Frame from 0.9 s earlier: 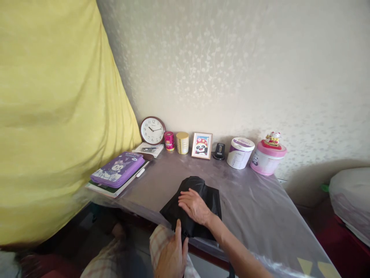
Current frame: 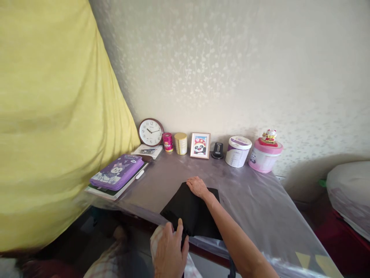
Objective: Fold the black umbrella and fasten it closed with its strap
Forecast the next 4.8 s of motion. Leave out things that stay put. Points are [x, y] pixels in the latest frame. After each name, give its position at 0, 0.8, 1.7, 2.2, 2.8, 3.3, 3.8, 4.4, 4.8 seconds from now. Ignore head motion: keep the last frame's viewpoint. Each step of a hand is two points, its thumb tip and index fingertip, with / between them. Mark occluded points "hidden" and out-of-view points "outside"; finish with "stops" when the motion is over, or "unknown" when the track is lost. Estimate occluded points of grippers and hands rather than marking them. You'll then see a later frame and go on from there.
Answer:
left hand: [183, 235]/[181, 220] [182, 238]/[181, 220] [183, 236]/[181, 216] [184, 235]/[181, 216] [184, 235]/[181, 217] [184, 235]/[181, 216] [183, 234]/[180, 216] [181, 234]/[173, 214] [183, 235]/[184, 213]
right hand: [187, 182]/[185, 183] [189, 180]/[187, 184] [191, 188]/[188, 187] [225, 197]/[221, 198] [217, 205]/[216, 202] [215, 205]/[213, 201] [196, 191]/[196, 186] [185, 192]/[185, 186] [189, 196]/[185, 192]

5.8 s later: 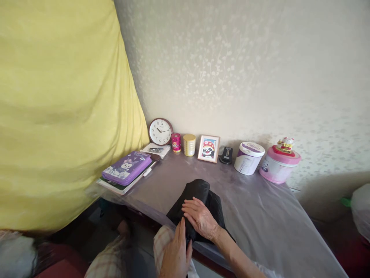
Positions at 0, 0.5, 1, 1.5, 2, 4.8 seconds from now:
black folding umbrella: [193, 211] [192, 211] [194, 211] [194, 211] [195, 211] [168, 206]
left hand: [186, 240]/[184, 219] [187, 240]/[184, 219] [186, 239]/[183, 220] [186, 238]/[184, 220] [186, 238]/[184, 219] [146, 223]/[143, 216]
right hand: [188, 211]/[181, 207] [198, 181]/[194, 181] [225, 199]/[222, 197] [220, 199]/[216, 199] [220, 202]/[217, 197] [167, 180]/[184, 168]

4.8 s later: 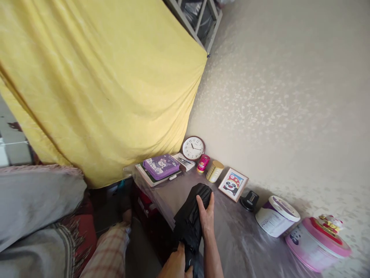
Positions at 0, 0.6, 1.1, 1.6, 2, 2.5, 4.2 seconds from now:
black folding umbrella: [191, 220] [184, 221] [185, 225] [186, 225] [190, 225] [192, 228] [191, 239]
left hand: [170, 225]/[167, 217] [186, 257]/[187, 259] [190, 267]/[189, 276] [189, 270]/[182, 259] [196, 271]/[195, 276] [193, 275]/[190, 272] unknown
right hand: [200, 196]/[213, 193] [197, 199]/[203, 195] [196, 203]/[205, 197] [196, 207]/[207, 201] [199, 209]/[209, 202] [201, 212]/[207, 207] [199, 215]/[200, 212]

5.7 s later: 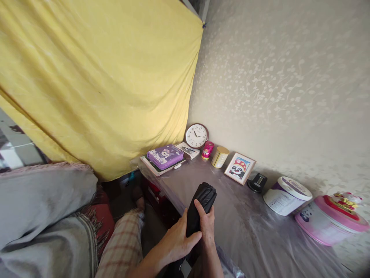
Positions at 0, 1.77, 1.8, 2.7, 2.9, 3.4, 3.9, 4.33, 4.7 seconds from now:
black folding umbrella: [195, 219] [194, 230] [194, 230] [185, 223] [181, 221] [176, 223] [176, 224] [176, 223] [177, 225]
left hand: [198, 232]/[192, 209] [200, 241]/[200, 230] [200, 241]/[200, 230] [192, 232]/[192, 222] [188, 226]/[188, 221] [180, 223]/[182, 227] [179, 220]/[185, 230] [180, 217]/[183, 228] [182, 221]/[185, 231]
right hand: [197, 200]/[202, 200] [193, 232]/[196, 223] [193, 232]/[196, 223] [194, 228]/[194, 236] [195, 224]/[194, 229] [193, 240]/[192, 225] [198, 223]/[194, 223] [202, 229]/[199, 231] [200, 226]/[195, 228]

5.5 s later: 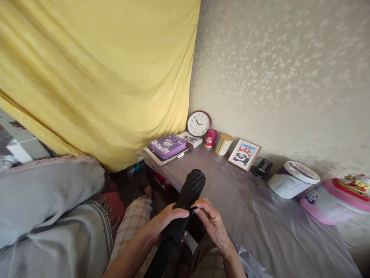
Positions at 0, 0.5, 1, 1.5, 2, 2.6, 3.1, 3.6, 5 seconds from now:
black folding umbrella: [182, 212] [183, 212] [182, 216] [183, 215] [194, 219] [201, 213] [207, 211] [217, 205] [214, 200]
left hand: [187, 212]/[188, 209] [188, 214]/[189, 209] [186, 214]/[186, 217] [188, 214]/[190, 222] [193, 221]/[196, 228] [201, 238]/[196, 225] [208, 225]/[203, 227] [217, 224]/[209, 210] [215, 218]/[207, 205]
right hand: [196, 209]/[191, 210] [193, 210]/[192, 208] [194, 206]/[196, 210] [206, 197]/[202, 192] unknown

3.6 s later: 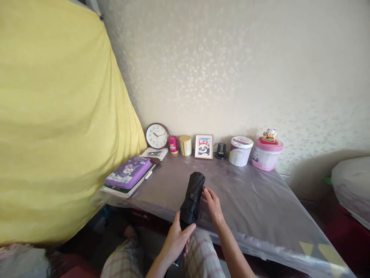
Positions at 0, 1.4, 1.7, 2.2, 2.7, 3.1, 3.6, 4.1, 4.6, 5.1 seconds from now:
black folding umbrella: [191, 205] [189, 200] [189, 201] [188, 201] [188, 201] [188, 201] [188, 202] [188, 203] [183, 200] [178, 199]
left hand: [195, 222]/[188, 213] [195, 218]/[186, 209] [193, 216]/[186, 209] [193, 217]/[188, 212] [194, 216]/[188, 211] [193, 216]/[187, 211] [191, 217]/[186, 211] [189, 216]/[174, 204] [182, 218]/[173, 201] [171, 215]/[164, 205]
right hand: [205, 190]/[203, 188] [189, 196]/[191, 197] [188, 194]/[191, 197] [190, 194]/[191, 198] [190, 193]/[191, 198] [190, 193]/[191, 198] [194, 192]/[194, 196] [208, 198]/[205, 196] [189, 206]/[178, 200] [225, 201]/[221, 198]

